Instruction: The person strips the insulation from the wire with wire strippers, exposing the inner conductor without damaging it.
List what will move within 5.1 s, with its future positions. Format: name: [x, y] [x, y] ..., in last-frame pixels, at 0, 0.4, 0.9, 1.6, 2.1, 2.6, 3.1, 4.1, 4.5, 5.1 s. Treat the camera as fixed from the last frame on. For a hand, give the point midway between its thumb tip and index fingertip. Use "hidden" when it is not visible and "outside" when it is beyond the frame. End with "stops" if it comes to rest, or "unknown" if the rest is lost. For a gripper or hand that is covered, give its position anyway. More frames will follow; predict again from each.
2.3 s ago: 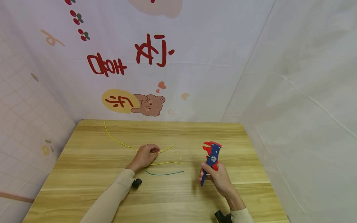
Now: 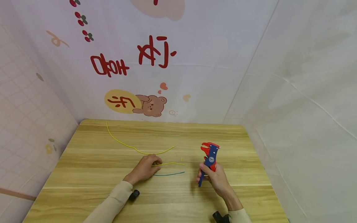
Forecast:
red and blue wire stripper: [210, 160] [210, 160] [210, 160] [210, 160] [210, 160] [208, 160] [205, 160] [199, 161] [199, 161] [196, 162]
short yellow wire: [164, 164] [164, 164] [165, 164] [164, 165] [162, 159] [160, 154] [163, 149] [168, 146] stops
left hand: [160, 167] [160, 168] [160, 168] [160, 167] [157, 162] [156, 158] [157, 153] [159, 150] [161, 150] [161, 152]
right hand: [200, 167] [199, 167] [199, 167] [199, 167] [199, 167] [198, 167] [195, 168] [189, 171] [188, 172] [186, 173]

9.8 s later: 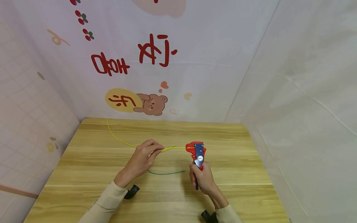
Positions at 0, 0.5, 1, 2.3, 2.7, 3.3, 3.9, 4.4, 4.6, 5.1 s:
short yellow wire: [170, 148] [169, 148] [170, 148] [166, 147] [164, 148] [160, 150] [156, 153] [156, 155] stops
left hand: [162, 152] [162, 152] [162, 152] [158, 151] [157, 152] [153, 154] [151, 157] [151, 159] stops

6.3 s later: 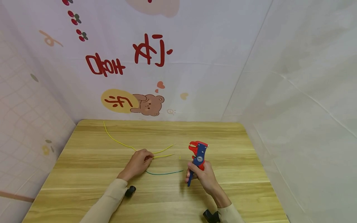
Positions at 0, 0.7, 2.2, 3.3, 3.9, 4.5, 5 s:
short green wire: [163, 174] [163, 174] [163, 174] [164, 174] [164, 174] [162, 163] [162, 155]
left hand: [151, 160] [153, 160] [157, 164] [156, 176] [156, 176] [155, 167] [153, 160]

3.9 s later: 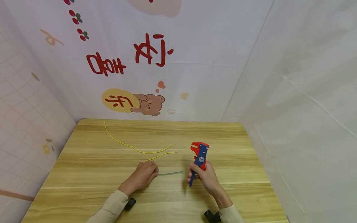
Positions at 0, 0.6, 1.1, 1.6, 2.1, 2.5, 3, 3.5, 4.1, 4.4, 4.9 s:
red and blue wire stripper: [200, 159] [200, 159] [199, 160] [197, 161] [196, 162] [195, 163] [194, 164] stops
short green wire: [164, 174] [162, 163] [162, 155] [163, 153] [165, 153] stops
left hand: [156, 176] [155, 167] [153, 160] [153, 157] [154, 156] stops
right hand: [190, 167] [190, 167] [189, 167] [187, 169] [186, 171] [186, 174] [185, 175] stops

